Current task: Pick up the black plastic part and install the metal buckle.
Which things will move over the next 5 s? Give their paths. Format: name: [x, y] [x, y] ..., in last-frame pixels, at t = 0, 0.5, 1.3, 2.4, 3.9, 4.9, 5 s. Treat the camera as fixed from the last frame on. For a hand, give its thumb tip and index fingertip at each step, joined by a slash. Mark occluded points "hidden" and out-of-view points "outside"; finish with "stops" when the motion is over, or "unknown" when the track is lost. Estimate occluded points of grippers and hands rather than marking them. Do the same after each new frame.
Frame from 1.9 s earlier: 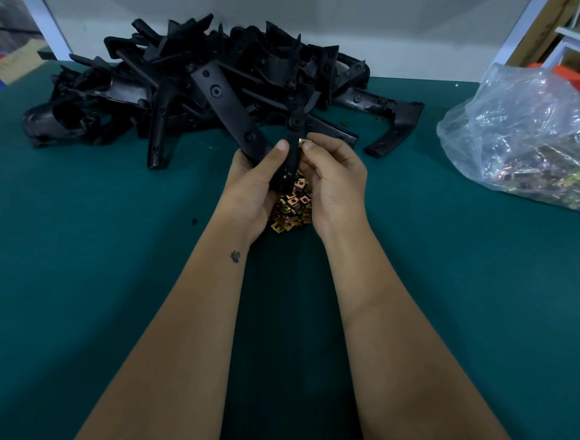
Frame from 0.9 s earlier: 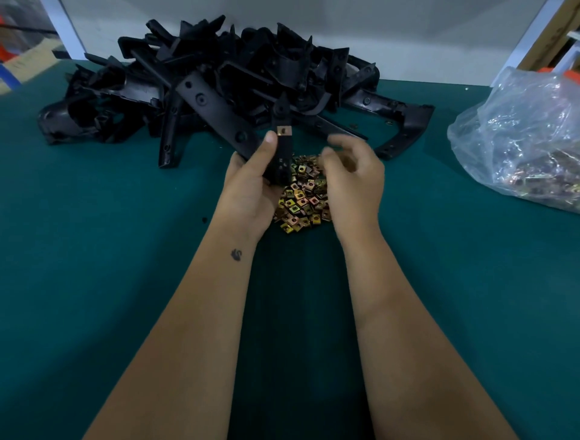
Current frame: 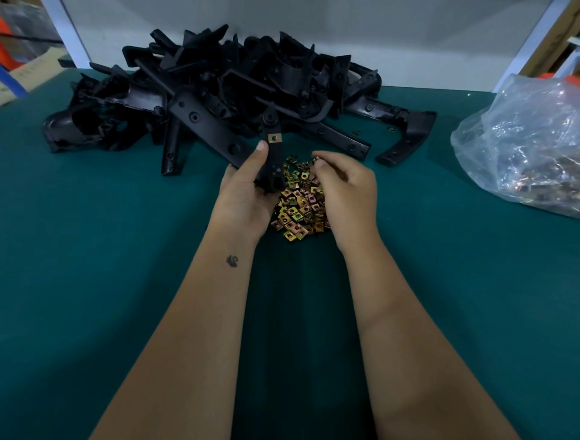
black plastic bracket: [240, 151] [243, 149] [228, 151] [252, 144] [264, 144] [274, 143] [274, 144]
brass metal buckle: [275, 138] [280, 133] [260, 129] [286, 126] [301, 129] [312, 126] [312, 127]
left hand: [268, 146]/[266, 148] [283, 154]/[266, 149] [266, 149]/[251, 151] [282, 168]/[280, 144] [295, 163]/[287, 137] [298, 157]/[303, 145] [298, 157]/[304, 146]
right hand: [319, 162]/[310, 153] [321, 165]/[322, 151] [284, 197]/[293, 192] [304, 162]/[304, 151] [304, 162]/[315, 141] [317, 153]/[326, 137] [317, 155]/[324, 137]

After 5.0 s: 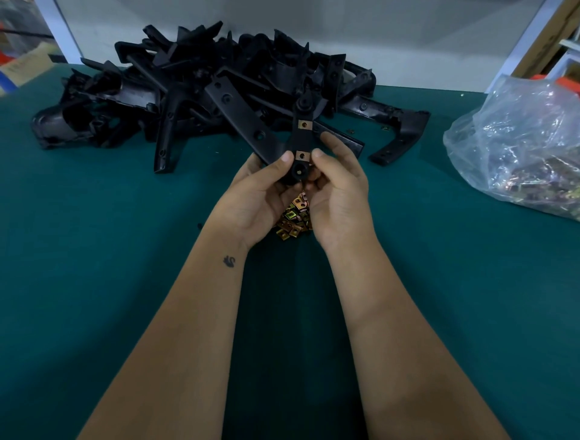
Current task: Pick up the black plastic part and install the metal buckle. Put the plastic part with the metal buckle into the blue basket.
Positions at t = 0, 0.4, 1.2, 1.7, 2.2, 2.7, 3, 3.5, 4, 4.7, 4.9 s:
black plastic bracket: [266, 142] [263, 141] [386, 145] outside outside hidden hidden hidden hidden hidden hidden
black plastic bracket: [169, 109] [169, 109] [169, 109] [169, 109] [169, 109] [169, 109] [169, 109] [169, 109] [169, 109] [247, 107] [279, 141]
brass metal buckle: [304, 125] [302, 127] [452, 144] outside hidden hidden hidden hidden hidden hidden hidden
brass metal buckle: [303, 156] [301, 157] [435, 181] outside hidden hidden hidden hidden hidden hidden hidden
left hand: [290, 155]/[297, 144] [292, 157]/[294, 145] [397, 170]/[402, 161] outside outside outside [566, 267]/outside [248, 187]/[266, 183] [198, 167]/[194, 152] [222, 156]/[221, 135] [220, 165]/[237, 150]
right hand: [309, 153]/[317, 135] [309, 159]/[306, 128] [402, 176]/[406, 191] outside outside outside outside [296, 180]/[288, 164] [301, 179]/[299, 182] [317, 160]/[330, 136] [340, 144]/[345, 127]

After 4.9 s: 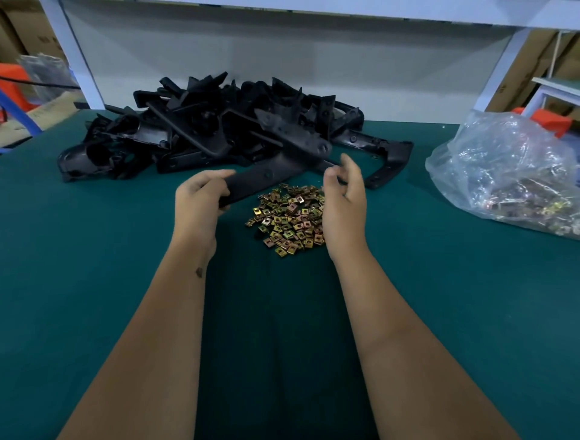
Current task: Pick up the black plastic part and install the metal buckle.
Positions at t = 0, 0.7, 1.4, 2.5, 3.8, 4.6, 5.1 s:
black plastic bracket: [276, 169] [255, 170] [238, 180] [230, 185] [258, 182] stops
left hand: [225, 191]/[239, 177] [268, 177]/[263, 172] [260, 183]/[256, 178] [253, 185]/[248, 179] [287, 183]/[280, 177] [291, 186]/[281, 175] [291, 188]/[277, 177]
right hand: [330, 171]/[334, 156] [289, 181]/[285, 180] [299, 203]/[295, 187] [270, 227]/[279, 221] [308, 180]/[308, 172] [303, 182]/[309, 170] [301, 181]/[307, 171]

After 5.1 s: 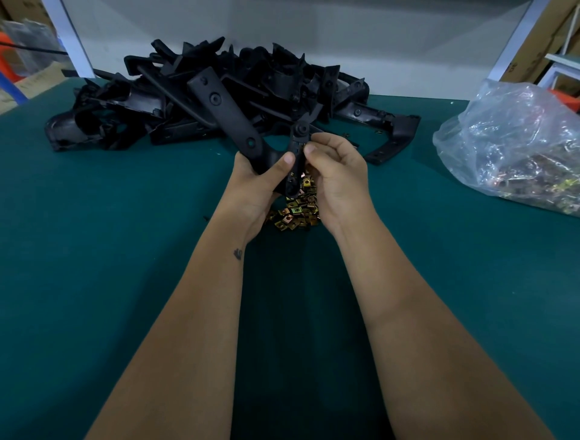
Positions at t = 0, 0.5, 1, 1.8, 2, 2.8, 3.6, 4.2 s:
black plastic bracket: [256, 150] [256, 148] [181, 158] [214, 161] [219, 157] [246, 154] [241, 153] [248, 145]
brass metal buckle: [305, 147] [299, 144] [221, 134] [249, 134] [255, 133] [286, 143] [279, 136] [290, 131]
brass metal buckle: hidden hidden hidden hidden [291, 173] [304, 152] [291, 161] [288, 160]
left hand: [291, 159]/[277, 148] [292, 157]/[281, 149] [220, 148]/[204, 156] [251, 150]/[241, 155] [255, 150]/[244, 154] [274, 156]/[268, 153] [271, 153]/[268, 152] [282, 154]/[272, 139]
right hand: [303, 151]/[309, 140] [298, 147]/[303, 134] [274, 190]/[263, 190] [270, 200]/[271, 194] [288, 177]/[280, 164] [306, 157]/[303, 148] [293, 167]/[288, 155] [292, 163]/[296, 143]

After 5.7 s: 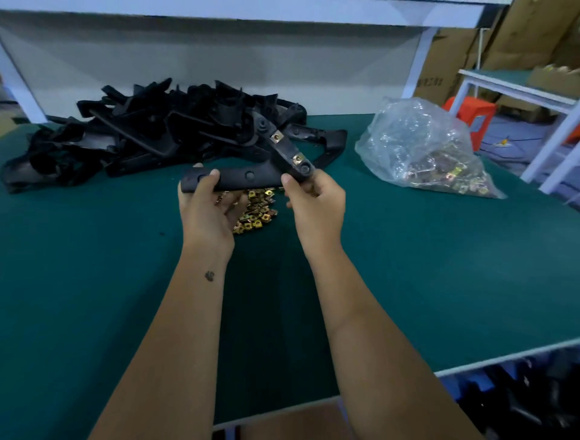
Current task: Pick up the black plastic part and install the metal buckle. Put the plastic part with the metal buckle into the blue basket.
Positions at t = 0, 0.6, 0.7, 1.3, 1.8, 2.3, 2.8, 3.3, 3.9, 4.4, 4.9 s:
black plastic bracket: [258, 174] outside outside outside hidden hidden hidden hidden hidden hidden hidden
black plastic bracket: [253, 152] [253, 152] [253, 152] [253, 152] [253, 152] [253, 152] [253, 152] [273, 148] [208, 169] [197, 156] [230, 153]
brass metal buckle: [276, 137] outside outside hidden hidden hidden hidden hidden hidden hidden hidden
brass metal buckle: [297, 159] outside outside hidden hidden hidden hidden hidden hidden hidden hidden
left hand: [217, 174]/[208, 170] outside outside outside [460, 216]/[486, 223] [185, 188]/[199, 187] [175, 173]/[184, 169] [185, 175]/[197, 172] [131, 158]/[160, 151] [185, 169]/[178, 159] [190, 159]/[206, 159]
right hand: [286, 176]/[289, 185] outside outside outside [474, 214]/[474, 196] [231, 193]/[228, 176] [274, 159]/[285, 149] [300, 153]/[302, 151] [266, 184]/[252, 166] [253, 168]/[253, 149] [243, 158]/[293, 128]

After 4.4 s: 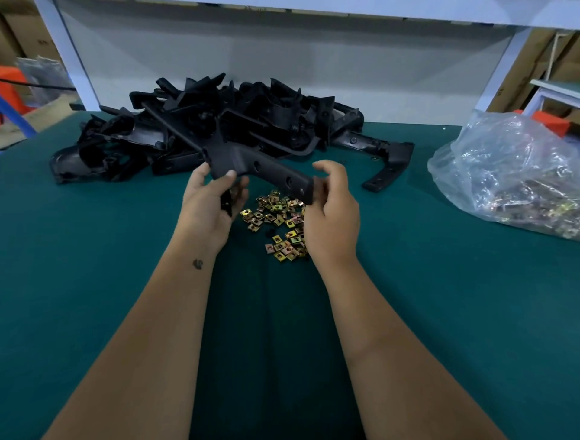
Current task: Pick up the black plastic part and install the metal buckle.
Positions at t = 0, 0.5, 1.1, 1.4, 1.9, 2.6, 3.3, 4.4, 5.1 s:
black plastic bracket: [246, 161] [282, 160] [231, 179] [225, 181] [231, 181] [246, 179] [251, 180] [259, 176] [258, 176]
left hand: [234, 177]/[226, 164] [243, 168]/[260, 168] [253, 187]/[247, 173] [250, 190]/[242, 175] [258, 186]/[251, 177] [280, 185]/[272, 176] [284, 184]/[276, 174] [297, 185]/[263, 158] [288, 187]/[277, 173]
right hand: [314, 186]/[315, 162] [305, 174]/[368, 141] [324, 184]/[325, 169] [284, 213]/[284, 208] [280, 217]/[284, 220] [299, 185]/[301, 175] [299, 187]/[297, 179] [287, 185]/[292, 180] [291, 175]/[295, 184]

